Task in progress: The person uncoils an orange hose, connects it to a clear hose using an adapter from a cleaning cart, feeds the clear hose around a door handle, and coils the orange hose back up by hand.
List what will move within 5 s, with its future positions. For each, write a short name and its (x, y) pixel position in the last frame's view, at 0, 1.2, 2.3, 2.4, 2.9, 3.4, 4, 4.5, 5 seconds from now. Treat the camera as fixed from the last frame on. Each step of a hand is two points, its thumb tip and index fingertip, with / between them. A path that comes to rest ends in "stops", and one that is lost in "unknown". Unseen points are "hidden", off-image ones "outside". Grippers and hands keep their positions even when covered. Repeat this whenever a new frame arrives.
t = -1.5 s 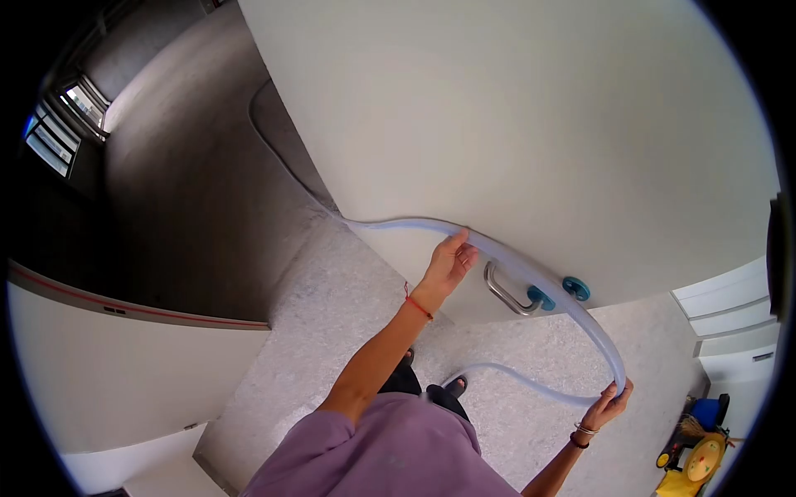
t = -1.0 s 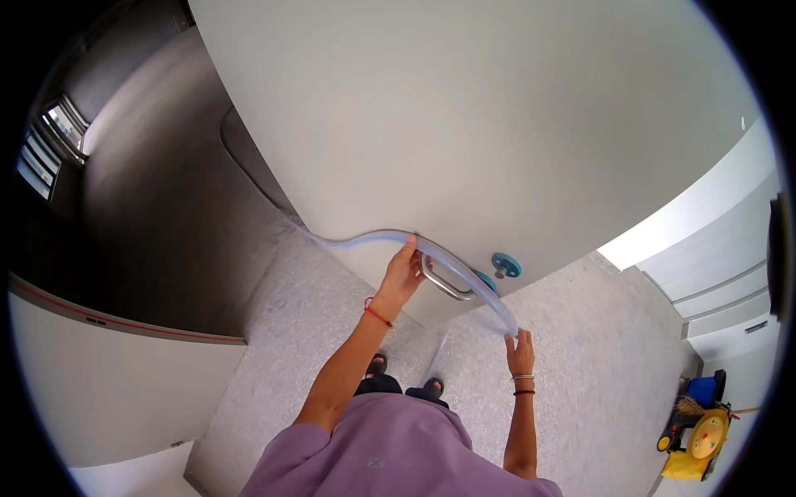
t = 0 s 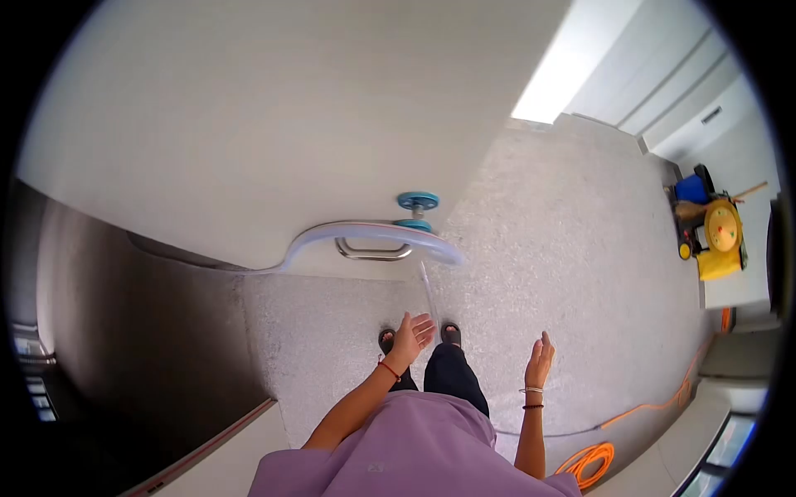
left hand: (406, 312)/(427, 316) (536, 430)/(538, 427) (660, 447)/(656, 448) (665, 441)/(662, 442) (698, 418)/(694, 420) outside (673, 473)/(670, 474) (636, 493)/(628, 495) outside
right hand: (540, 340)/(547, 330) outside/(626, 496) outside outside (638, 471)/(635, 471) (622, 480)/(618, 480) (632, 465)/(628, 464) (624, 451)/(619, 449) (614, 406)/(612, 400)

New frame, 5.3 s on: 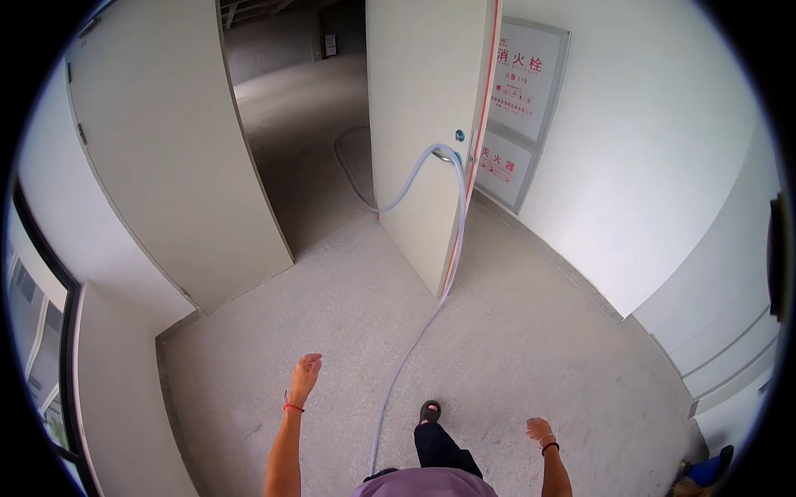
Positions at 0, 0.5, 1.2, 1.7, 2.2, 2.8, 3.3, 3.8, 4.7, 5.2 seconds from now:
clear hose: (448, 286) (448, 286) (442, 193) (518, 229) (539, 287) (513, 303) (454, 264) (464, 182) (456, 176) (437, 148)
left hand: (318, 364)/(319, 359) (443, 200)/(444, 201) (460, 147)/(453, 151) (566, 217)/(559, 217) (584, 318)/(576, 322) (588, 369)/(581, 381) (431, 323)/(423, 321) (432, 171)/(435, 176) (426, 151)/(429, 151) (391, 130)/(399, 127)
right hand: (523, 425)/(525, 425) (521, 341)/(520, 344) (550, 274)/(549, 274) (505, 160)/(492, 171) (544, 226)/(547, 230) (496, 186)/(491, 190) (455, 150)/(451, 153) (458, 146)/(454, 149) (448, 141)/(450, 144) (460, 124)/(465, 125)

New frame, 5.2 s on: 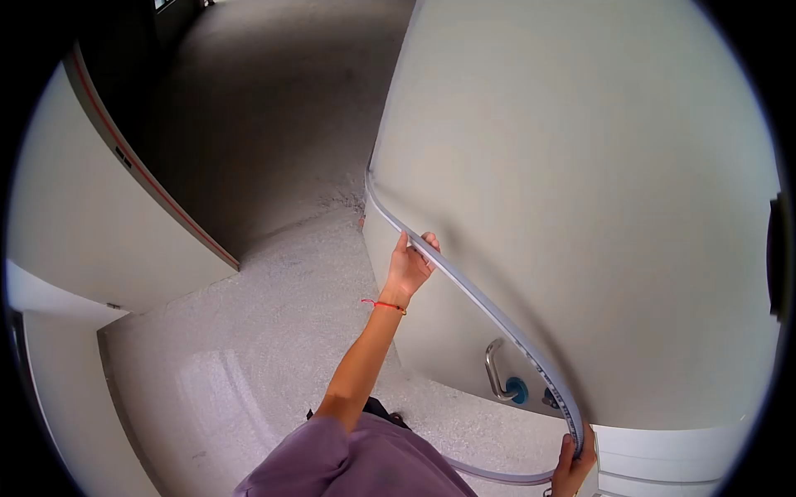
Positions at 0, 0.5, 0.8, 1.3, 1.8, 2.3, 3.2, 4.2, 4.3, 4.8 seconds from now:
clear hose: (491, 311) (481, 266) (496, 278) (519, 342) (499, 329) (493, 292) stops
left hand: (411, 229)/(431, 230) (492, 288)/(500, 304) (495, 283)/(501, 293) (500, 298)/(503, 305) (493, 298)/(496, 314) (474, 294)/(483, 309) (231, 388)/(227, 396) (162, 284)/(162, 285) (149, 280)/(151, 282) (208, 314)/(210, 312)
right hand: (566, 438)/(573, 426) (520, 437)/(525, 437) (509, 441)/(513, 445) (528, 428)/(539, 434) (492, 401)/(505, 397) (494, 398)/(518, 390) (436, 462)/(446, 457) (249, 440)/(259, 442) (243, 442)/(253, 446) (221, 491)/(228, 494)

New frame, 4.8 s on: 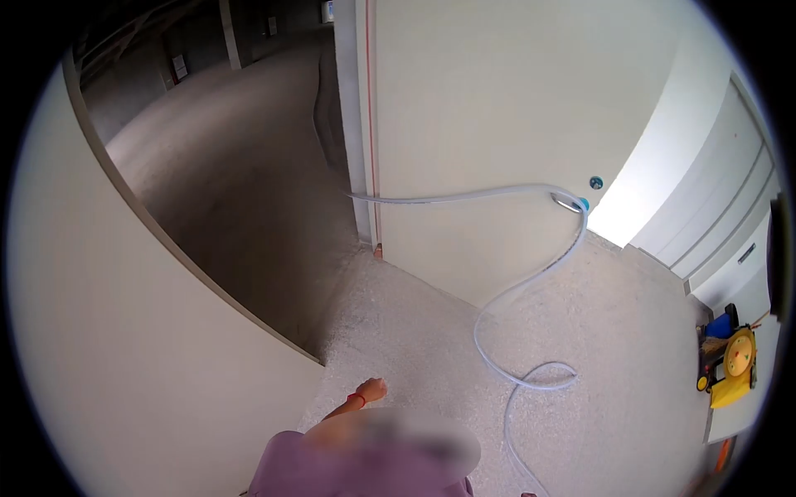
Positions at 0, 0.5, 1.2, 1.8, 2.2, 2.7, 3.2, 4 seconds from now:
clear hose: (578, 236) (578, 236) (578, 236) (578, 236) (578, 236) (578, 236) outside hidden
left hand: (384, 388)/(380, 388) (494, 416)/(488, 412) (636, 415)/(633, 412) (675, 450)/(674, 448) (695, 459)/(694, 457) unknown
right hand: (523, 492)/(526, 490) outside outside outside outside outside outside unknown

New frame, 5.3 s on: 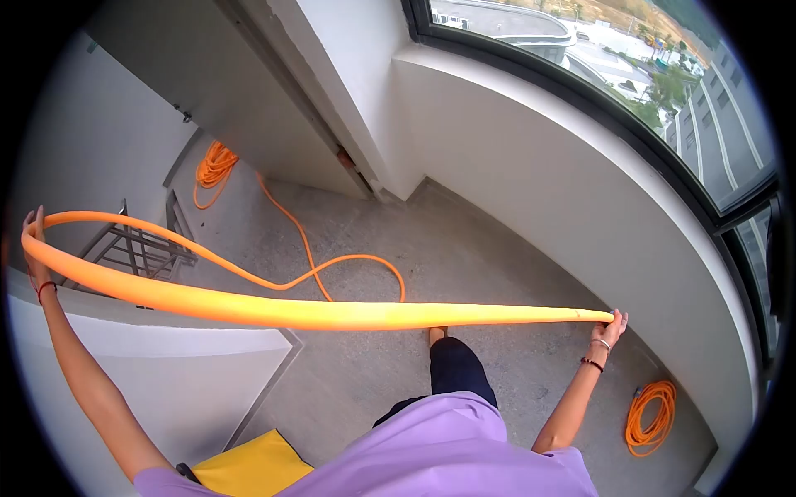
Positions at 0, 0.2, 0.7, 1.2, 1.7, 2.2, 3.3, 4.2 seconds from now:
clear hose: hidden hidden (525, 374) (551, 382) stops
orange hose: (274, 313) (280, 280) (320, 139) (299, 146) (288, 132) (336, 212) stops
left hand: (39, 218)/(41, 209) (111, 182)/(109, 200) (237, 151)/(224, 155) (289, 150)/(286, 149) (268, 147)/(270, 139) (292, 262)/(305, 269) outside outside
right hand: (618, 309)/(624, 310) (576, 291)/(572, 294) (476, 177)/(475, 176) (370, 217)/(376, 218) (373, 255)/(380, 254) (362, 230)/(367, 226) outside outside

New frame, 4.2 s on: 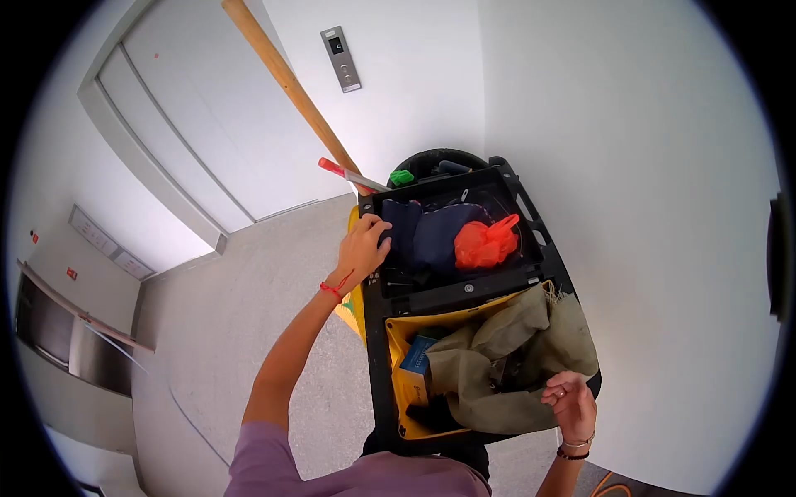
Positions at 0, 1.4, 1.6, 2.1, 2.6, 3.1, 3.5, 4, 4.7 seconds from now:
green and black grabber tongs: (400, 178) hidden hidden outside outside outside outside (491, 332) (522, 279)
right hand: (587, 389)/(559, 376) outside unknown

